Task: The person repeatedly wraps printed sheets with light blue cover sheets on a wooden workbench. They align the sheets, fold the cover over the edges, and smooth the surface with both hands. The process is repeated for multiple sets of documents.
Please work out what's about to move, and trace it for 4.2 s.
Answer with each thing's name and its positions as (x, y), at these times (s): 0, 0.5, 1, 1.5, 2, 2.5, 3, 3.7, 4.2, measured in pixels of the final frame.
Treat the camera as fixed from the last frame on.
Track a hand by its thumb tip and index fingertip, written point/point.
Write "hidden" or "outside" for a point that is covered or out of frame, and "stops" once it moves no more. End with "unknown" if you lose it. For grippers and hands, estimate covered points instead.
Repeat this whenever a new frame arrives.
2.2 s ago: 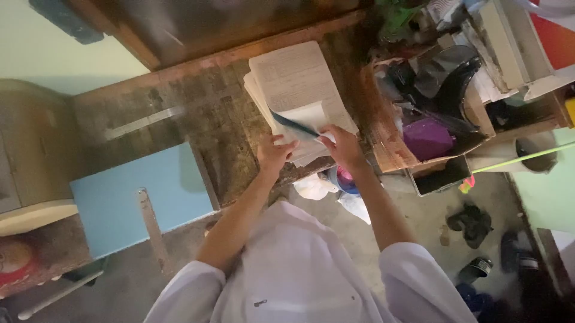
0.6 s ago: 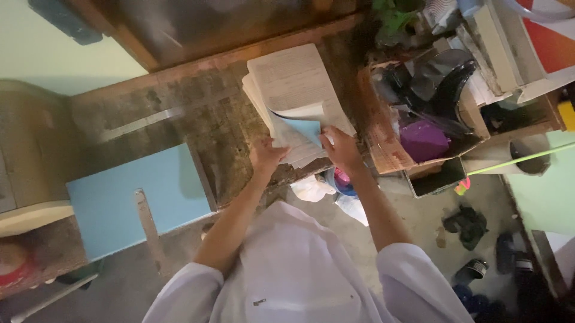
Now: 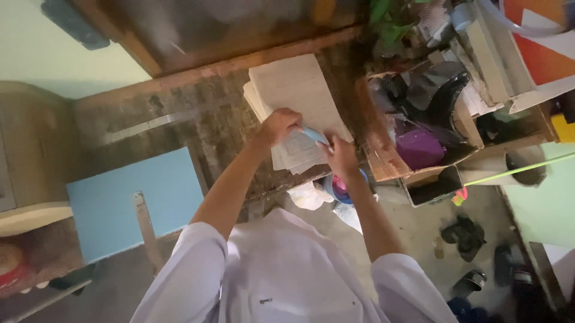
blue-covered document set: (295, 103) (298, 105) (299, 113) (307, 131) (329, 104) (322, 115) (325, 107) (323, 107) (316, 107)
left hand: (304, 128)/(303, 120) (288, 125)/(300, 118) (276, 118)/(261, 105) (266, 114)/(272, 117) (265, 110)/(264, 109) (290, 101)/(258, 83) (287, 99)/(274, 98) (286, 100)/(272, 96) (259, 103)/(248, 95)
right hand: (314, 144)/(327, 144) (338, 135)/(347, 125) (348, 100)/(340, 103) (369, 131)/(393, 93) (360, 125)/(380, 137) (360, 124)/(385, 129) (363, 126)/(378, 126) (354, 122)/(385, 123) (351, 119)/(374, 112)

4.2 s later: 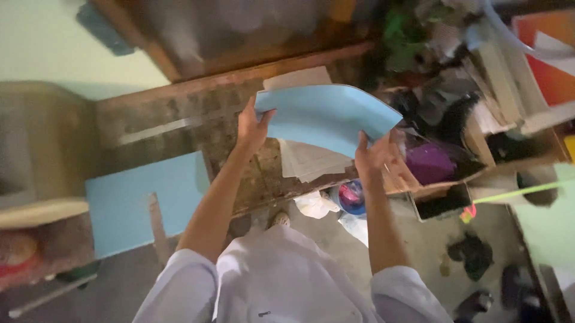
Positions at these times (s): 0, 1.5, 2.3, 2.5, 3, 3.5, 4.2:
blue-covered document set: (328, 117) (163, 198) (147, 203) (151, 202) stops
left hand: (273, 111)/(263, 102) (98, 218)/(77, 211) (52, 231)/(90, 232) (61, 228)/(95, 231) (167, 174)/(159, 160) (209, 151)/(205, 161) (154, 150)/(143, 147)
right hand: (362, 129)/(385, 124) (204, 186)/(218, 171) (185, 177)/(210, 178) (190, 178)/(217, 183) (248, 202)/(237, 217) (241, 206)/(228, 212) (239, 215)/(239, 229)

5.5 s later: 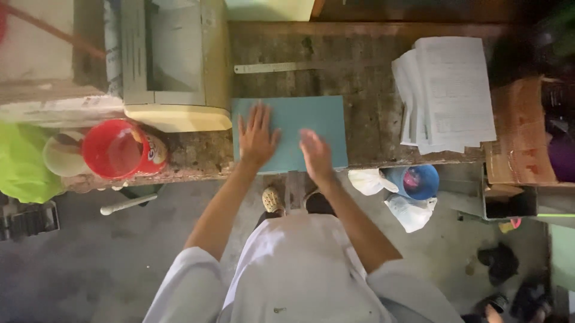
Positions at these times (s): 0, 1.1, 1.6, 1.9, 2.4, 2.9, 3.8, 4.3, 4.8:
left hand: (278, 130)/(269, 107) (285, 141)/(274, 113) (246, 162)/(232, 158) (264, 173)/(256, 149) (279, 180)/(282, 159) (253, 174)/(270, 167) (458, 151)/(465, 128) (477, 146)/(475, 124) (474, 135)/(474, 120)
right hand: (298, 140)/(304, 131) (316, 146)/(320, 125) (338, 149)/(345, 147) (318, 169)/(330, 142) (313, 180)/(317, 158) (337, 171)/(333, 155) (475, 180)/(480, 170) (506, 161)/(503, 153) (482, 145)/(480, 138)

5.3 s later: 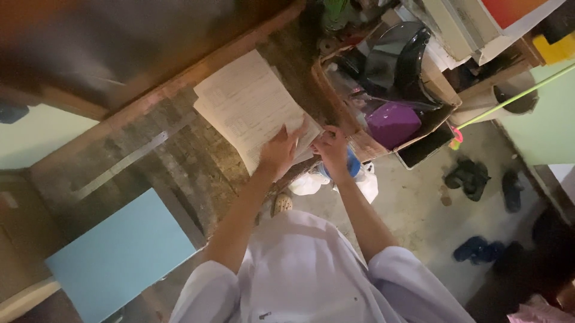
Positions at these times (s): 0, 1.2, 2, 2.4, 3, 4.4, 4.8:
blue-covered document set: (256, 109) (251, 108) (249, 109) (249, 112) (286, 127) (284, 110) (284, 109)
left hand: (296, 142)/(305, 124) (293, 130)/(290, 129) (299, 140)/(277, 114) (293, 144)/(264, 121) (221, 148)/(222, 132) (230, 112)/(221, 111) (238, 113)/(219, 103)
right hand: (311, 139)/(323, 126) (293, 128)/(304, 116) (298, 124)/(292, 130) (303, 127)/(292, 126) (307, 122)/(308, 104) (319, 123)/(347, 113) (325, 117)/(360, 103)

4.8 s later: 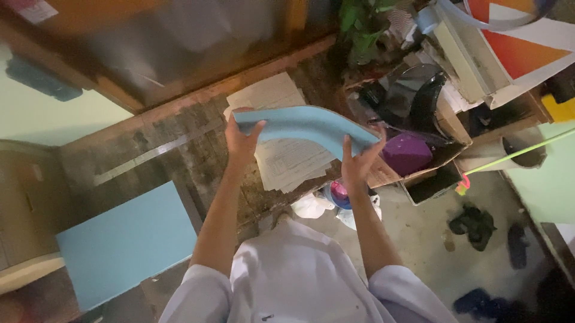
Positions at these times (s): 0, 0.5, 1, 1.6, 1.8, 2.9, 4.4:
blue-covered document set: (307, 124) (311, 128) (309, 123) (218, 156) (185, 177) (286, 140) (259, 156)
left hand: (266, 121)/(250, 110) (266, 123)/(253, 119) (264, 118)/(247, 106) (159, 172)/(147, 155) (130, 197)/(124, 182) (247, 146)/(244, 145) (169, 266)/(162, 230)
right hand: (344, 136)/(378, 127) (351, 138)/(366, 131) (349, 135)/(361, 131) (273, 147)/(279, 141) (243, 159)/(248, 149) (327, 130)/(338, 123) (149, 278)/(156, 277)

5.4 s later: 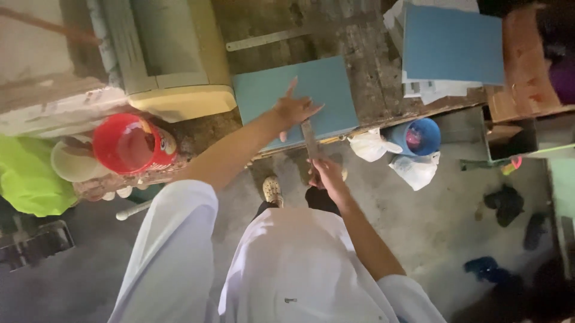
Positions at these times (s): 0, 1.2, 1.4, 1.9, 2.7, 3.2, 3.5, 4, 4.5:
short rusty metal ruler: (313, 153) (305, 131) stops
left hand: (312, 132)/(322, 104) (292, 119)/(279, 94) (292, 118)/(281, 95) (300, 121)/(285, 97) (289, 112)/(275, 91) (292, 144)/(293, 113) (282, 147)/(291, 123) (245, 148)/(273, 135) (287, 116)/(276, 93)
right hand: (314, 157)/(309, 162) (311, 112)/(306, 95) (301, 116)/(296, 97) (316, 111)/(315, 93) (321, 105)/(331, 84) (320, 139)/(314, 110) (324, 139)/(314, 113) (355, 129)/(339, 117) (306, 113)/(304, 93)

